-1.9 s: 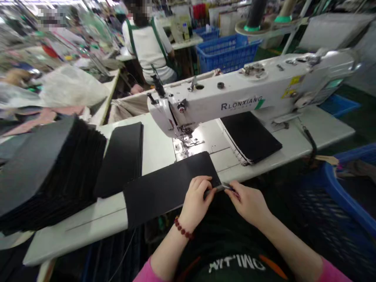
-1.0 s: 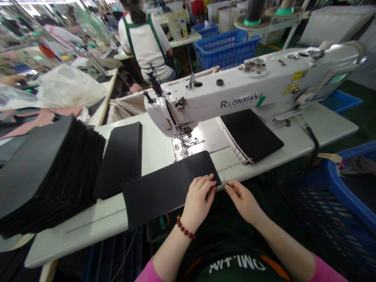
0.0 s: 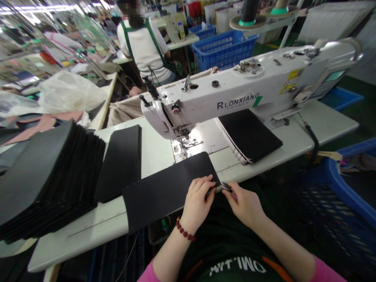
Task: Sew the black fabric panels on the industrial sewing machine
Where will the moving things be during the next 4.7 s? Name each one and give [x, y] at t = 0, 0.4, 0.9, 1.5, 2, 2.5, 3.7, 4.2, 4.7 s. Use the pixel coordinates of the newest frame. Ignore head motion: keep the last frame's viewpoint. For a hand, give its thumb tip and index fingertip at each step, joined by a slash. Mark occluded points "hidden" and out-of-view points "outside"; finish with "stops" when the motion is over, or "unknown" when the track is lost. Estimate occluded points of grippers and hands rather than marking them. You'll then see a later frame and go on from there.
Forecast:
black fabric panel: [170, 191] [170, 192] [169, 190] [169, 190] [175, 188] [193, 224] [5, 178] [12, 179] [12, 179]
metal thread snips: [227, 188] [231, 186] [227, 189] [226, 186] [222, 189] [238, 167] [207, 174] hidden hidden
left hand: [213, 189]/[217, 186] [214, 189]/[217, 185] [217, 185]/[217, 187] [216, 188]/[217, 190] [150, 227]/[150, 211] [106, 230]/[115, 218] [24, 199]/[37, 182] [59, 145]/[41, 128] [69, 152]/[50, 138]
right hand: [227, 192]/[229, 194] [227, 187]/[228, 192] [229, 192]/[231, 196] [229, 189]/[231, 192] [219, 190]/[215, 180] [226, 174]/[227, 172] [209, 176]/[200, 171] unknown

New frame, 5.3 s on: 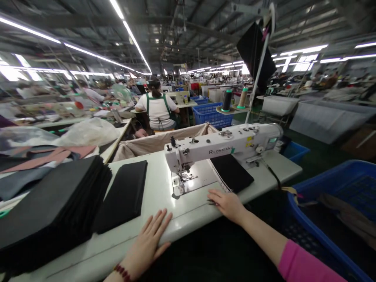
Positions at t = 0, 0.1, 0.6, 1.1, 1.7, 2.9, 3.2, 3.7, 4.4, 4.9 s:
black fabric panel: [232, 172] [232, 172] [231, 177] [173, 238] [177, 234] [179, 228] [178, 228] [178, 227] [176, 210] [173, 197]
metal thread snips: [212, 202] [232, 195] hidden hidden [187, 192] stops
left hand: [168, 241]/[171, 216] [171, 241]/[173, 216] [173, 215]/[175, 203] [181, 221]/[185, 204] [181, 201]/[180, 187] unknown
right hand: [220, 202]/[210, 194] [234, 197]/[225, 185] [244, 206]/[232, 201] [186, 217]/[178, 213] [190, 191]/[184, 185] stops

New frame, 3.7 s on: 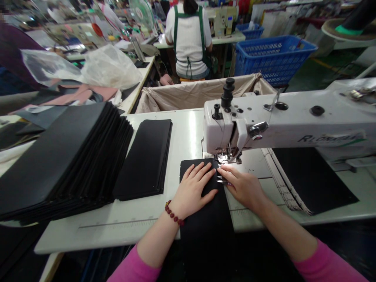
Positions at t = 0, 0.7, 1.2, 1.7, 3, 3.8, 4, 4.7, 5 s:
black fabric panel: [206, 219] [204, 196] [202, 178] [200, 162] [194, 137] stops
left hand: [215, 190]/[217, 171] [213, 187]/[217, 172] [212, 187]/[216, 172] [210, 185]/[215, 172] [210, 179]/[212, 162] [211, 173]/[212, 160] [211, 173]/[213, 160] [210, 174]/[214, 160] [210, 173]/[211, 156]

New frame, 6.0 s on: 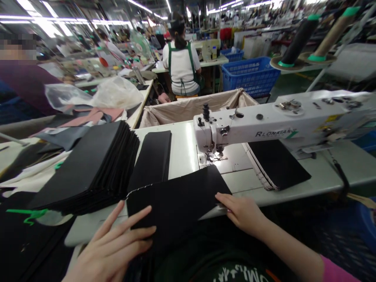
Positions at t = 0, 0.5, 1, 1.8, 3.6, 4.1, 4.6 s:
black fabric panel: [178, 202] [188, 194] [188, 194] [191, 197] [84, 159] [82, 161] [82, 161]
black fabric panel: [278, 163] [278, 163] [278, 163] [278, 163] [278, 163] [280, 162] [218, 212]
metal thread snips: [223, 208] [263, 210] [242, 208] [237, 209] [286, 195] [296, 194] [235, 246]
left hand: [135, 248]/[157, 242] [233, 207]/[237, 199] [232, 203]/[233, 206] [162, 226]/[171, 213] [94, 188]/[92, 171] [208, 196]/[215, 190] [210, 195]/[215, 178]
right hand: [228, 209]/[215, 194] [256, 208]/[254, 205] [244, 210]/[246, 213] [238, 209]/[229, 199] [288, 197]/[280, 179] [303, 195]/[289, 182] [227, 246]/[217, 235]

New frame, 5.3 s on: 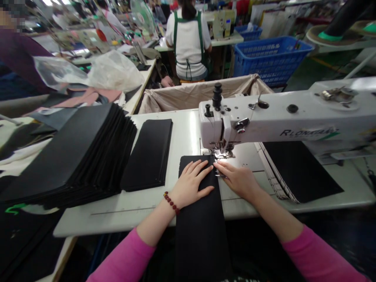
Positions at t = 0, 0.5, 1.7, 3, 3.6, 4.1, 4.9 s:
black fabric panel: [201, 215] [203, 210] [203, 203] [198, 161] [195, 147] [192, 137] [191, 133]
left hand: [213, 188]/[214, 168] [214, 185]/[215, 165] [211, 183]/[214, 166] [209, 180]/[213, 167] [207, 177]/[212, 166] [207, 174]/[210, 162] [206, 172]/[205, 156]

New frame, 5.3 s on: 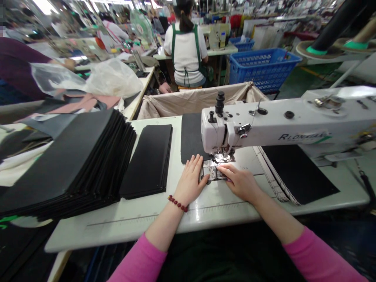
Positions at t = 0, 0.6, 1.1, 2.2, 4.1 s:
black fabric panel: [193, 138] [193, 202] [192, 202] [192, 204] [47, 157]
metal thread snips: [224, 178] [223, 180] [257, 221] [255, 216] hidden
left hand: [208, 175]/[204, 158] [194, 246]/[214, 225] [174, 253]/[187, 220] [239, 235]/[238, 236] [76, 192]/[77, 172]
right hand: [228, 179]/[218, 168] [228, 184]/[216, 172] [255, 221]/[242, 206] [254, 220]/[257, 224] unknown

